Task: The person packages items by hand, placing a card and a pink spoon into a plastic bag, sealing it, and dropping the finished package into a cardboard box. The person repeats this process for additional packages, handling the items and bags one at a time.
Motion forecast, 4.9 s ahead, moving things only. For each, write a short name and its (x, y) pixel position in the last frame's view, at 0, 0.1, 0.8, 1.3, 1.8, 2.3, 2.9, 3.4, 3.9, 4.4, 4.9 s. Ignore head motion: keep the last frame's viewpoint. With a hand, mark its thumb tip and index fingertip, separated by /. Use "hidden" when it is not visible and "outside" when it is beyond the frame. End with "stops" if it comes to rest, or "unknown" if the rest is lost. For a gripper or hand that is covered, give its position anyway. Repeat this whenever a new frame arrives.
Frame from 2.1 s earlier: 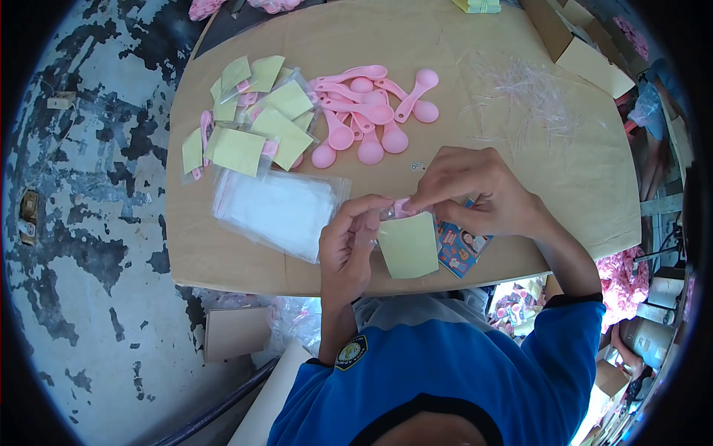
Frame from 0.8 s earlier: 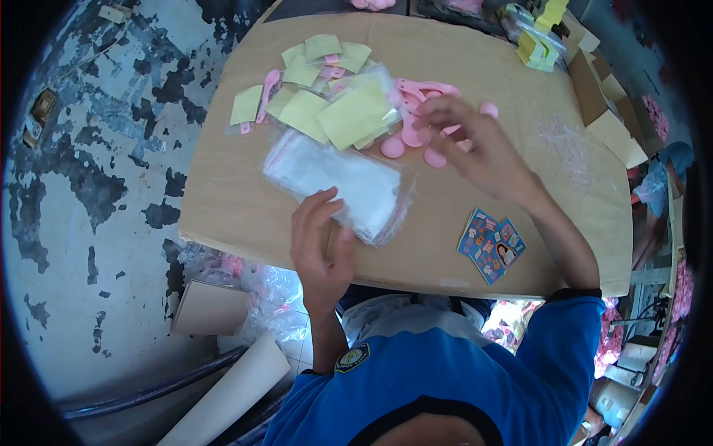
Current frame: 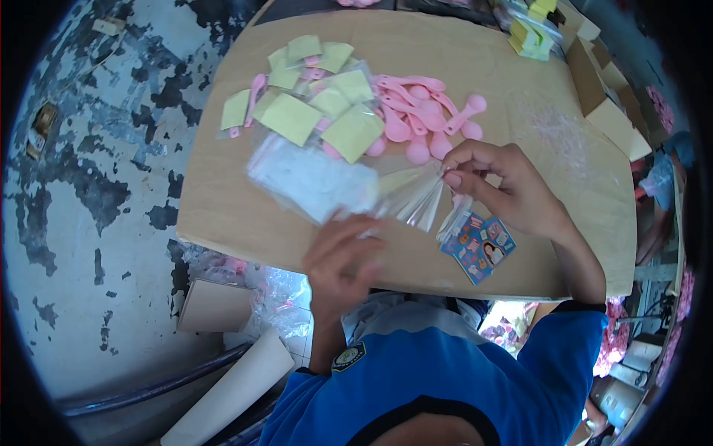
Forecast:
clear plastic bag: (414, 198) (405, 225) (395, 208) (392, 192) (432, 212) (422, 235) (395, 219) (393, 220) (380, 207) (374, 211) (371, 215)
blue picture card with yellow back: (483, 248) (483, 248) (489, 198) (456, 211) (447, 216) (397, 236) (372, 227) (377, 228) (364, 217) (361, 216) (355, 217)
pink plastic spoon: (466, 114) (466, 114) (466, 114) (466, 114) (466, 114) (466, 114) (478, 135) (512, 172) (504, 169) (487, 172) (446, 189)
pink plastic spoon: (458, 116) (458, 116) (458, 116) (458, 116) (458, 116) (458, 116) (468, 113) (476, 124) stops
left hand: (384, 260)/(380, 242) (434, 271)/(438, 232) (408, 194)/(419, 185) (416, 190)/(421, 172) (472, 215)/(463, 175) (460, 240)/(445, 203) (423, 224)/(393, 179) (425, 225)/(392, 194) (394, 210)/(368, 183) (386, 210)/(364, 182) (385, 205)/(365, 180)
right hand: (449, 184)/(447, 178) (464, 215)/(460, 204) (500, 207)/(498, 203) (473, 221)/(463, 213) (473, 217)/(459, 211) (471, 215)/(468, 214) (487, 139)/(482, 124) (480, 183)/(499, 180) (536, 124)/(518, 146) (524, 131)/(510, 151) (488, 168)/(474, 167)

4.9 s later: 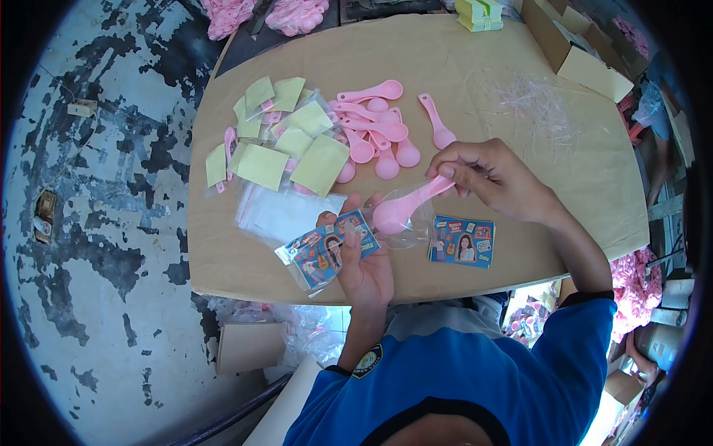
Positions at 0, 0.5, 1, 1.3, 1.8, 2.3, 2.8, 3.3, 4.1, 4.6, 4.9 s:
clear plastic bag: (351, 241) (356, 240) (382, 258) (501, 184) (474, 223) (448, 225) (455, 229) (449, 236) (449, 245) (434, 225) (424, 227)
blue picture card with yellow back: (329, 251) (335, 248) (365, 260) (481, 186) (464, 240) (449, 252) (455, 253) (446, 258) (446, 265) (438, 249) (427, 248)
pink plastic spoon: (413, 201) (405, 215) (390, 258) (524, 194) (471, 225) (456, 229) (465, 228) (458, 225) (456, 233) (439, 223) (429, 221)
left hand: (351, 235)/(329, 215) (369, 227)/(340, 209) (417, 267)/(378, 217) (408, 266)/(359, 188) (470, 249)/(455, 190) (463, 253)/(470, 219) (437, 217)/(447, 184) (425, 211)/(421, 174) (433, 221)/(433, 181) (401, 208)/(407, 184) (388, 208)/(400, 192)
right hand: (445, 171)/(433, 173) (435, 211)/(421, 189) (431, 255)/(428, 227) (544, 172)/(547, 162) (474, 209)/(491, 197) (467, 184)/(456, 151) (472, 193)/(465, 170) (446, 188)/(452, 171) (451, 185)/(461, 179) (536, 103)/(531, 103) (470, 161)/(457, 150)

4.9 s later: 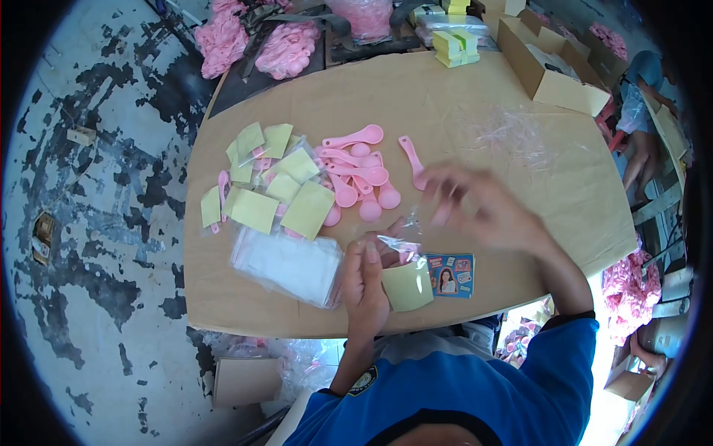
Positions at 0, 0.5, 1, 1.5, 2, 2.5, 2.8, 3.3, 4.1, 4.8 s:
clear plastic bag: (403, 265) (399, 268) (400, 268) (400, 271) (401, 272) (404, 274) (405, 279) (410, 286) (410, 292) (409, 293)
blue picture card with yellow back: (407, 284) (402, 286) (406, 286) (406, 289) (404, 287) (406, 289) (406, 289) (411, 294) (412, 300) (410, 300)
left hand: (369, 250)/(380, 234) (367, 247)/(384, 243) (379, 250)/(384, 237) (381, 252)/(387, 239) (372, 252)/(383, 236) (369, 251)/(385, 240) (372, 252)/(382, 237) (380, 265)/(387, 250) (372, 271)/(389, 254) (369, 269)/(390, 269)
right hand: (441, 204)/(428, 195) (406, 248)/(401, 239) (410, 241)/(404, 238) (468, 209)/(467, 226) (451, 186)/(442, 173) (411, 248)/(398, 239) (408, 253)/(392, 243) (423, 253)/(398, 246) (439, 269)/(415, 277) (440, 271)/(418, 282)

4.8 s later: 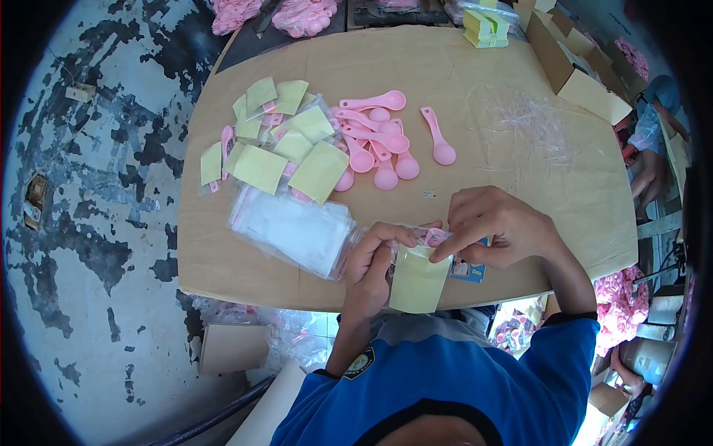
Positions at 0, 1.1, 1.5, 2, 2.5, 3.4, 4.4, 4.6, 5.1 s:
clear plastic bag: (420, 271) (410, 245) (400, 237) (415, 196) (299, 181) stops
blue picture card with yellow back: (420, 279) (414, 254) (402, 245) (413, 202) (299, 179) stops
pink plastic spoon: (435, 240) (417, 223) (402, 221) hidden hidden hidden hidden hidden hidden
clear plastic bag: hidden hidden hidden (271, 239) (276, 235) (343, 238) (383, 208) (369, 208) (367, 219)
blue picture card with yellow back: (463, 263) (463, 263) (463, 263) (463, 263) (463, 263) (463, 263) (455, 202) (448, 208) (438, 214)
left hand: (386, 241)/(410, 243) (398, 240)/(385, 238) (383, 233)/(374, 228) (312, 285)/(294, 264) (339, 272)/(321, 247) (324, 270)/(315, 258) (367, 216)/(363, 203) (361, 215)/(352, 200) (392, 219)/(376, 202)
right hand: (462, 251)/(440, 260) (434, 235)/(425, 210) (442, 219)/(438, 195) (427, 193)/(428, 182) (335, 226)/(342, 208) (388, 212)/(388, 200) (465, 202)/(463, 201) (462, 200)/(455, 208) (452, 220)/(445, 212)

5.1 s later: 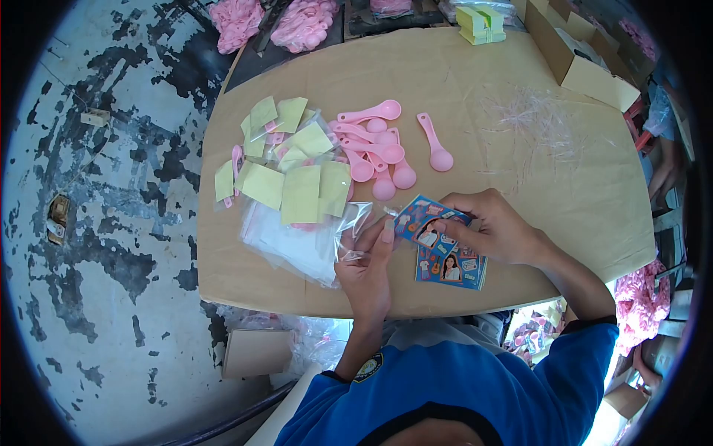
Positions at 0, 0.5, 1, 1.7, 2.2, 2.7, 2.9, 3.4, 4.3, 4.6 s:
clear plastic bag: (356, 232) (354, 242) (384, 246) (390, 283) (316, 305) (348, 287) (352, 283) (332, 288) (349, 266) (360, 261)
blue picture card with yellow back: (430, 223) (426, 236) (416, 243) (404, 282) (316, 312) (338, 291) (340, 287) (318, 294) (332, 275) (336, 276)
pink plastic spoon: (374, 149) (374, 149) (374, 149) (374, 149) (374, 149) (374, 149) (374, 149) (366, 127) (455, 214) (458, 204)
left hand: (383, 231)/(368, 214) (392, 236)/(384, 221) (415, 243)/(417, 221) (435, 296)/(419, 234) (379, 295)/(337, 272) (392, 280)/(366, 249) (397, 274)/(375, 243) (372, 288)/(340, 249) (379, 273)/(342, 224) (394, 275)/(353, 223)
right hand: (441, 229)/(435, 222) (442, 236)/(438, 234) (440, 239)/(426, 229) (427, 260)/(426, 253) (392, 242)/(390, 250) (378, 140)/(381, 128) (383, 150)/(382, 134) (388, 144)/(392, 135) (455, 208)/(444, 212) (461, 201)/(451, 198)

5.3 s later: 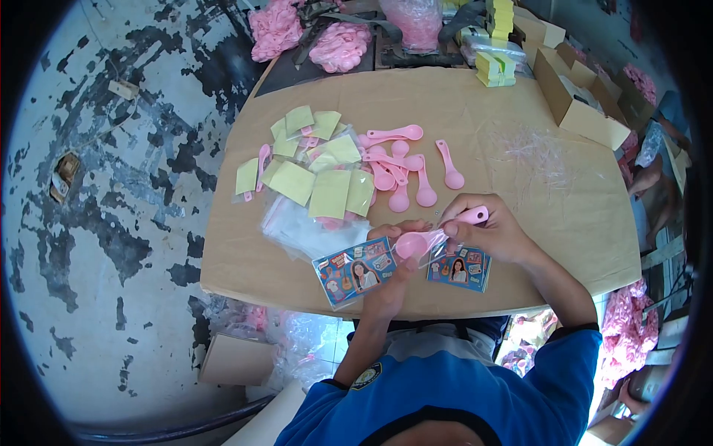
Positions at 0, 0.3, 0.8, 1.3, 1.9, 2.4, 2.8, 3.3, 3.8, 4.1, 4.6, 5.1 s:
clear plastic bag: (379, 261) (390, 260) (518, 169) (435, 219) (463, 256) (448, 281) (443, 284) (444, 278) (448, 270) (443, 269) (444, 272) (432, 253)
blue picture card with yellow back: (355, 271) (364, 271) (498, 178) (447, 242) (465, 277) (440, 303) (434, 307) (436, 301) (442, 294) (438, 293) (437, 293) (433, 273)
pink plastic spoon: (440, 234) (438, 250) (521, 176) (437, 223) (466, 251) (456, 271) (451, 274) (451, 269) (450, 265) (448, 263) (450, 264) (431, 249)
left hand: (419, 260)/(399, 231) (424, 269)/(395, 221) (437, 266)/(371, 204) (453, 249)/(446, 212) (446, 226)/(448, 207) (452, 244)/(450, 222) (451, 248)/(457, 228) (445, 245)/(451, 216) (444, 235)/(447, 210) (443, 233)/(441, 206) (441, 240)/(444, 209) (411, 226)/(413, 214)
right hand: (446, 232)/(437, 229) (449, 233)/(445, 229) (547, 132)/(547, 126) (479, 163)/(471, 144) (471, 217)/(465, 201) (466, 229)/(465, 213) (464, 235)/(469, 224) (460, 233)/(472, 212) (461, 226)/(465, 209) (456, 219)/(459, 207) (459, 217)/(463, 207) (556, 154)/(553, 151)

